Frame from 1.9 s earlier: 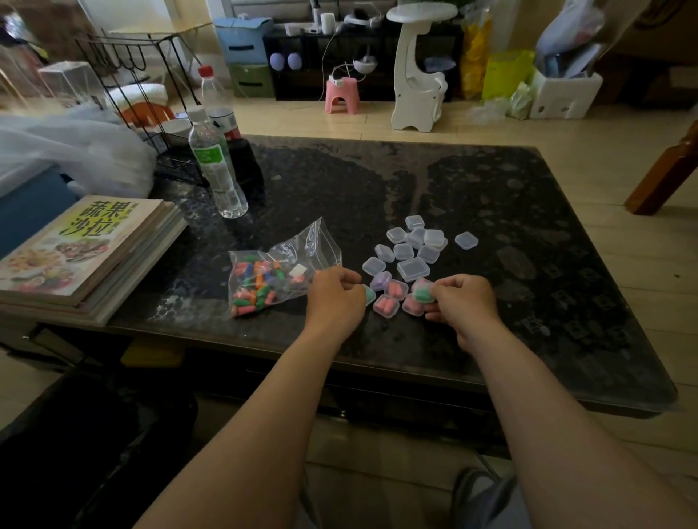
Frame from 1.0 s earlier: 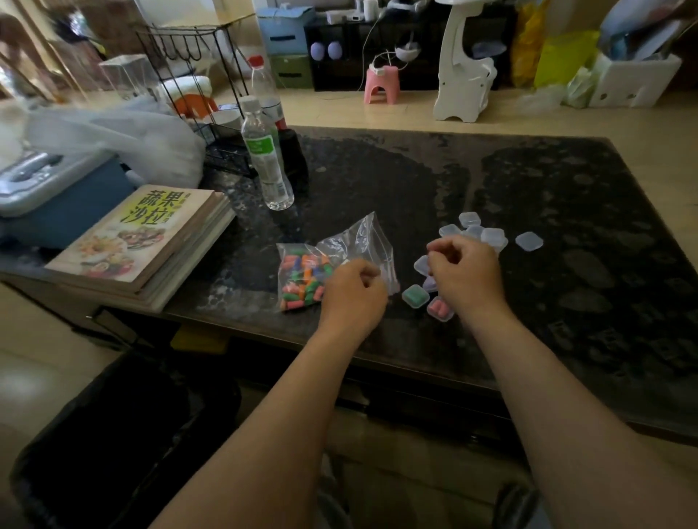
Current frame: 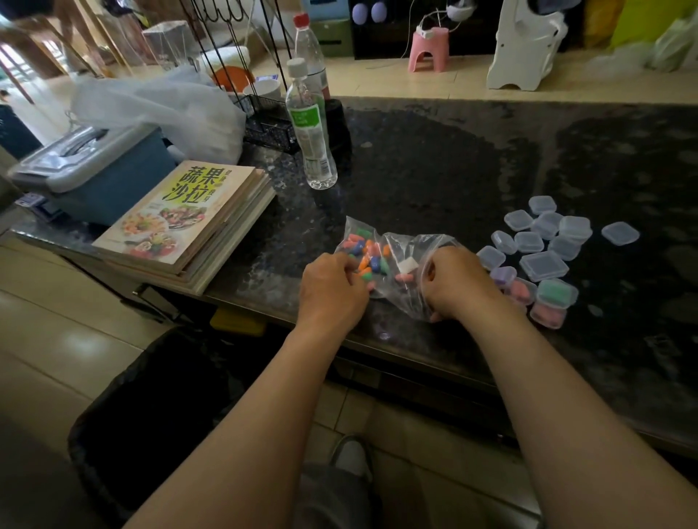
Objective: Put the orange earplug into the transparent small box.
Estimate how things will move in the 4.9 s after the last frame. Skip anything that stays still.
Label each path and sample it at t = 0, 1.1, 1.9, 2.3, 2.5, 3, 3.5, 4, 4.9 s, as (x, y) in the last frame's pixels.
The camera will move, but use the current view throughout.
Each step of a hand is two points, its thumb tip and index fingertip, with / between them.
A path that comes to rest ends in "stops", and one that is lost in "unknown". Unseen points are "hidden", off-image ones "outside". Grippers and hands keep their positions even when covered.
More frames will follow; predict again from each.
clear plastic bag of colorful earplugs: (390, 268) (389, 289) (390, 286) (390, 278) (381, 273) (354, 281) stops
pair of orange earplugs: hidden hidden hidden hidden hidden (535, 246) (607, 259) (610, 256) (566, 262)
small clear hinged box: (490, 257) (490, 257) (490, 257) (490, 257) (490, 257) (490, 257) (495, 256) (495, 262) (535, 235)
left hand: (353, 269)/(353, 260) (370, 278)/(368, 262) (366, 274)/(359, 251) (352, 271)/(344, 248) (339, 267)/(328, 250) (437, 230)/(438, 204) (495, 247)/(490, 239) (499, 256)/(492, 248) (543, 245)/(549, 210)
right hand: (410, 282)/(427, 277) (388, 293)/(388, 271) (391, 293)/(396, 270) (403, 267)/(402, 253) (416, 251)/(407, 263) (523, 243)/(528, 239) (594, 254)/(594, 239) (601, 253)/(592, 236) (542, 225)/(525, 239)

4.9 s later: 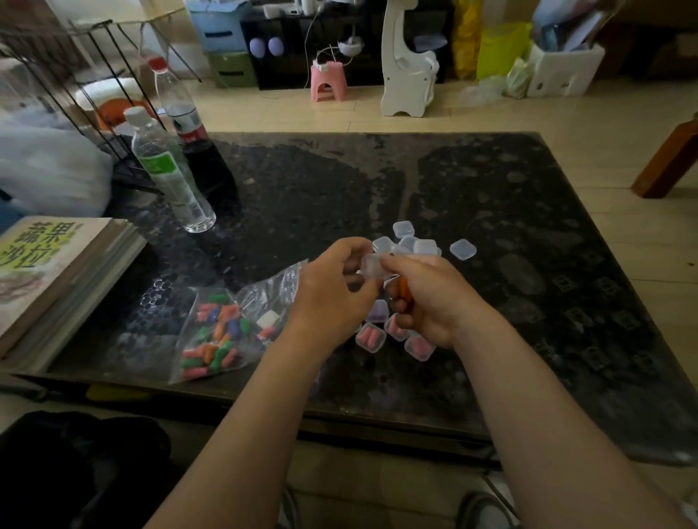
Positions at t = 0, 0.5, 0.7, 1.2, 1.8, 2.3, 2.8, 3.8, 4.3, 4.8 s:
pair of orange earplugs: (402, 288) (401, 286) (400, 285) (398, 285) (396, 284) hidden hidden (381, 282) (370, 285) (360, 273)
small clear hinged box: (373, 267) (369, 259) (368, 259) (365, 267) (373, 274) (375, 273) (367, 275) (357, 286) (362, 281) (356, 273)
left hand: (382, 275)/(376, 245) (379, 270)/(366, 248) (374, 270)/(362, 244) (370, 279)/(367, 245) (376, 273)/(377, 261) (369, 279)/(380, 264) (350, 254)/(358, 247) (342, 264)/(349, 258) (362, 275)/(361, 255) (358, 272)/(341, 246)
right hand: (377, 257)/(368, 270) (378, 256)/(370, 272) (374, 262)/(370, 274) (373, 264)/(366, 272) (376, 262)/(364, 272) (379, 267)/(365, 269) (366, 279)/(355, 269) (363, 277)/(359, 272) (359, 282)/(357, 270) (380, 262)/(387, 246)

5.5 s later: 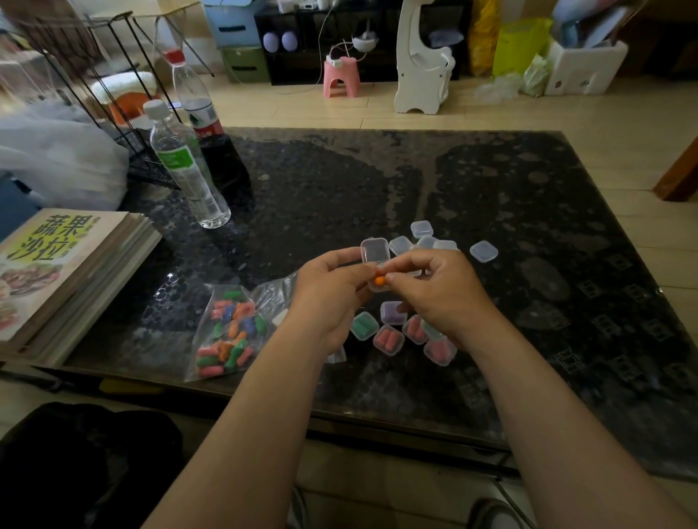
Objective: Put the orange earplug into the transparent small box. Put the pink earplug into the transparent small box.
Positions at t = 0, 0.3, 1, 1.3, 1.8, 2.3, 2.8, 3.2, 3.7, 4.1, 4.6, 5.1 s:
clear plastic bag of colorful earplugs: (249, 324) (249, 324) (249, 324) (249, 324) (249, 324) (249, 324) (249, 324) (215, 330) (215, 339) (222, 333) (245, 322) (262, 312)
pair of orange earplugs: (380, 280) (392, 280) (393, 278) (394, 281) (392, 288) hidden hidden hidden (354, 297) (354, 297) (354, 297) hidden
small clear hinged box: (377, 272) (387, 273) (396, 273) (397, 278) (392, 281) (383, 299) (373, 298) (365, 298) (354, 297) (354, 297) (354, 297) hidden
left hand: (375, 270)/(374, 255) (385, 275)/(382, 265) (383, 265)/(390, 263) (383, 258)/(393, 270) (387, 283)/(387, 274) (350, 267)/(356, 258) (264, 262)/(273, 253) (190, 299)/(199, 292) (231, 320)/(222, 342) (222, 321)/(231, 326) (246, 339)/(243, 307) (263, 328)/(245, 291)
right hand: (381, 275)/(375, 271) (383, 278)/(395, 253) (389, 272)/(386, 255) (391, 280)/(382, 265) (387, 287)/(384, 262) (381, 287)/(382, 273) (364, 289)/(351, 286) (313, 312)/(299, 315) (271, 340)/(270, 340) (255, 329)/(252, 328) (265, 326)/(261, 315) (260, 323)/(267, 302)

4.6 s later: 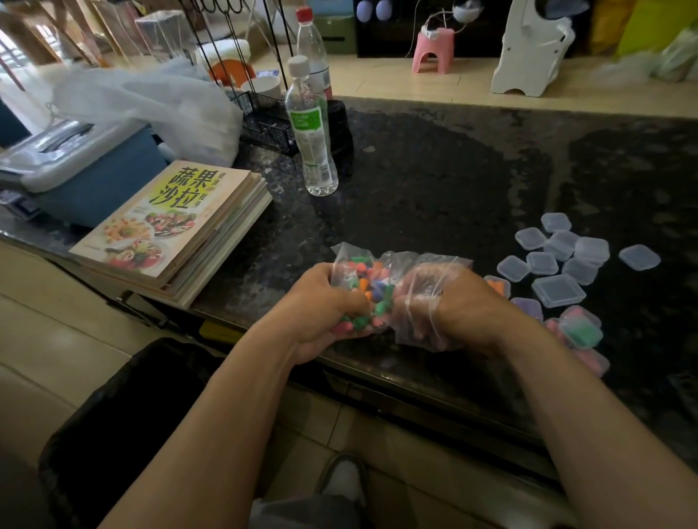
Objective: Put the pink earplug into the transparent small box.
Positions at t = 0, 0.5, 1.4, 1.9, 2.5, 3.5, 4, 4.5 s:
clear plastic bag of colorful earplugs: (393, 297) (403, 288) (392, 294) (372, 297) stops
pair of pink earplugs: hidden hidden (453, 281) (553, 278) (598, 274) (606, 272) (616, 279) (586, 279)
small clear hinged box: (513, 268) (513, 268) (513, 268) (513, 268) (513, 268) (513, 268) (529, 265) (555, 263)
left hand: (371, 313)/(367, 280) (389, 305)/(371, 264) (370, 265)/(347, 244) (530, 289)/(534, 286) (599, 277)/(592, 281) (521, 277)/(508, 247) (540, 270)/(536, 252) (560, 273)/(553, 244)
right hand: (394, 303)/(389, 291) (392, 299)/(398, 278) (448, 281)/(450, 272) (542, 274)/(546, 263) (619, 249)/(608, 265) (608, 272)/(605, 271) (620, 275)/(620, 272) (592, 274)/(579, 267)

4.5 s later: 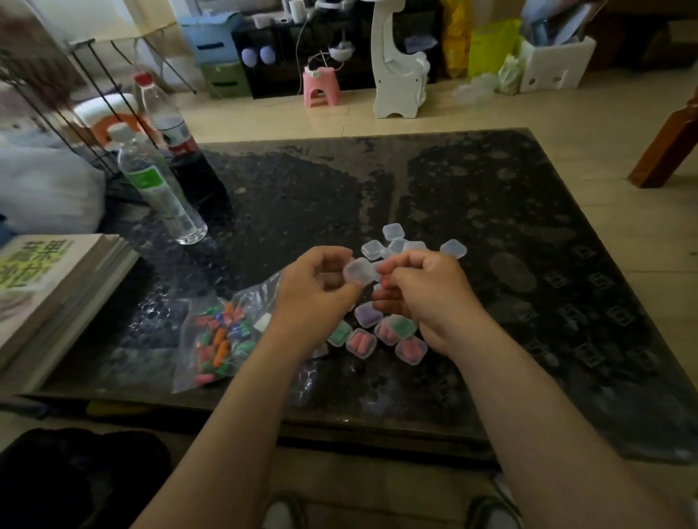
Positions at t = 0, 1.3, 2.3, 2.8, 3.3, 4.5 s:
pair of pink earplugs: (385, 280) (367, 274) (376, 274) (380, 274) (350, 292) (333, 288)
small clear hinged box: (360, 272) (350, 276) (351, 275) (332, 290) (334, 294) (331, 284)
left hand: (364, 279)/(354, 256) (355, 284)/(349, 272) (335, 263)/(341, 257) (308, 276)/(312, 273) (325, 282)/(329, 280) (314, 266)/(314, 261)
right hand: (390, 275)/(375, 272) (346, 273)/(352, 259) (342, 281)/(340, 267) (381, 281)/(366, 263) (327, 302)/(332, 290) (338, 285)/(328, 269)

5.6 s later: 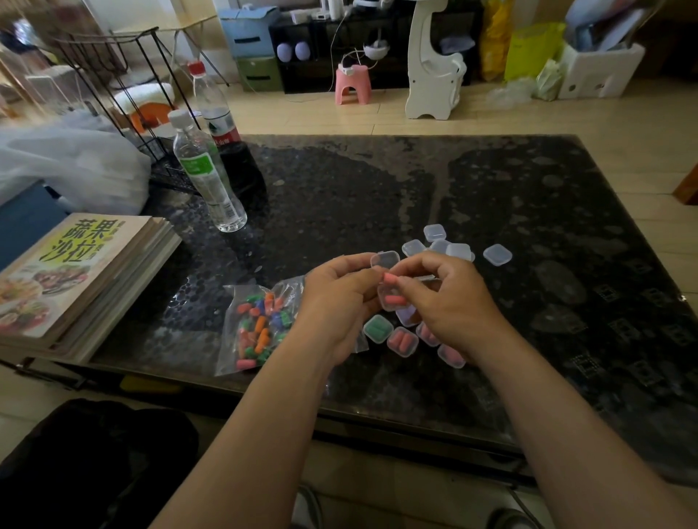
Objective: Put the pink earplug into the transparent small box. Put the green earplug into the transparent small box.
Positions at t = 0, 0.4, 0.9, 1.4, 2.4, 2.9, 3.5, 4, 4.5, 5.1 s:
small clear hinged box: (389, 282) (390, 281) (384, 279) (383, 279) (392, 283) (389, 284) (388, 283) (387, 277) (385, 284) (392, 297)
left hand: (384, 275)/(385, 264) (381, 274)/(384, 265) (384, 277)/(377, 264) (385, 286)/(379, 264) (390, 279)/(384, 268) (385, 281)/(384, 268) (380, 276)/(383, 269) (376, 271)/(380, 266) (386, 281)/(377, 266) (345, 267)/(348, 256)
right hand: (393, 276)/(387, 274) (392, 280)/(387, 277) (384, 286)/(391, 286) (391, 287)/(397, 272) (417, 267)/(397, 271) (402, 272)/(394, 270) (396, 275)/(392, 269) (377, 274)/(392, 272) (381, 277)/(387, 269) (389, 291)/(397, 283)

